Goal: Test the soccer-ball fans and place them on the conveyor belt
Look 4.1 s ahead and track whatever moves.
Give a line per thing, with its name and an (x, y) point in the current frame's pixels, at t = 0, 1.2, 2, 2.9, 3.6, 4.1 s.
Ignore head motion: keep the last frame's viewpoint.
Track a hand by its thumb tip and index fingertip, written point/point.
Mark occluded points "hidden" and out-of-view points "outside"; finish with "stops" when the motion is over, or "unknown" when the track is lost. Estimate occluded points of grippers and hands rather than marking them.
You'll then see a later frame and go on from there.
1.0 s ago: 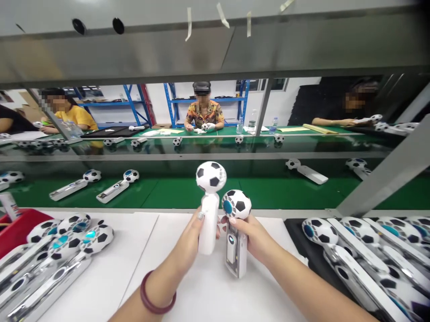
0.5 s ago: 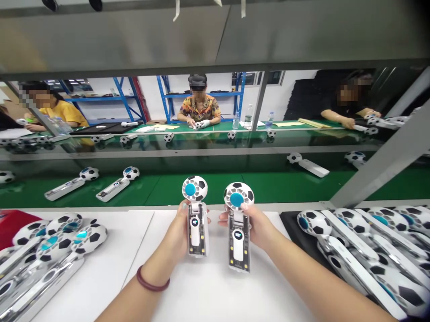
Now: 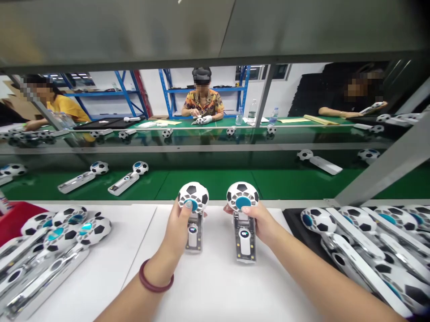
soccer-ball handheld fan: (244, 221) (215, 219) (216, 219) stops
left hand: (188, 199)/(195, 199) (199, 221)/(200, 211) (199, 222)/(200, 213) (199, 221)/(200, 217) (195, 220)/(197, 215) (196, 222)/(198, 214)
right hand: (240, 208)/(233, 200) (213, 233)/(213, 214) (213, 232)/(214, 215) (217, 232)/(216, 216) (217, 234)/(215, 215) (215, 237)/(215, 212)

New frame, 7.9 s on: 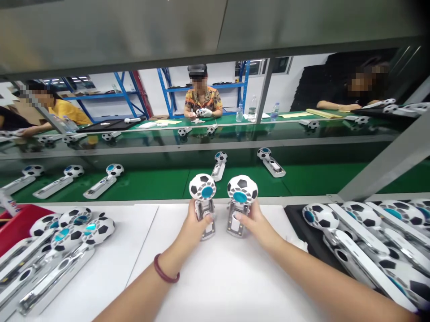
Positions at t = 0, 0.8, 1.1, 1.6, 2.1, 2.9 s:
soccer-ball handheld fan: (240, 205) (231, 212) stops
left hand: (212, 211)/(203, 200) (211, 223)/(209, 214) stops
right hand: (235, 210)/(238, 196) (225, 223)/(226, 212) (225, 223)/(227, 214) (226, 221)/(226, 213) (226, 228)/(226, 212) (225, 229)/(225, 212)

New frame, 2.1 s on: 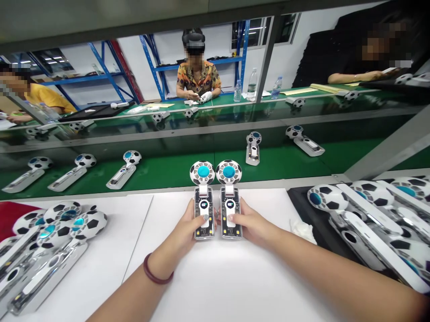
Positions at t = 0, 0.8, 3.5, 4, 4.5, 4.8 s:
soccer-ball handheld fan: (204, 200) (201, 199) (261, 141) stops
soccer-ball handheld fan: (230, 199) (229, 199) (321, 127) stops
soccer-ball handheld fan: (72, 173) (72, 173) (129, 166) (153, 147) (178, 175) (195, 193)
soccer-ball handheld fan: (124, 170) (124, 170) (166, 159) (144, 110) hidden (212, 201)
left hand: (211, 213)/(208, 203) (210, 213)/(207, 203) (128, 168)/(126, 168) (140, 151)/(152, 159) unknown
right hand: (226, 216)/(226, 199) (225, 218)/(224, 199) (168, 172)/(180, 160) (192, 139)/(195, 137) (244, 149)/(228, 169) (233, 194)/(229, 181)

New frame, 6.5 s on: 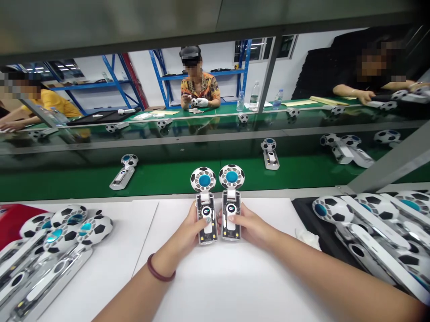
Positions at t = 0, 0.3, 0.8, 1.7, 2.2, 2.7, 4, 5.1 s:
soccer-ball handheld fan: (205, 205) (206, 206) (205, 206) (146, 217) (169, 176) (180, 155) (217, 159) (217, 159)
soccer-ball handheld fan: (231, 201) (231, 202) (230, 202) (298, 205) hidden hidden (313, 148) (313, 148)
soccer-ball handheld fan: (124, 172) (124, 172) (124, 172) (124, 172) (124, 172) hidden (227, 224) (229, 228)
left hand: (214, 217)/(208, 201) (214, 221)/(208, 202) (214, 220)/(209, 202) (160, 226)/(161, 189) unknown
right hand: (227, 218)/(225, 202) (226, 222)/(225, 203) (226, 222)/(224, 202) (275, 210)/(263, 191) unknown

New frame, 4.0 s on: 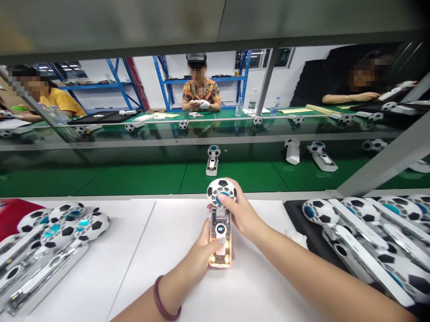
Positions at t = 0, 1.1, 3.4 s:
left hand: (228, 236)/(223, 220) (230, 244)/(224, 225) (233, 259)/(240, 246)

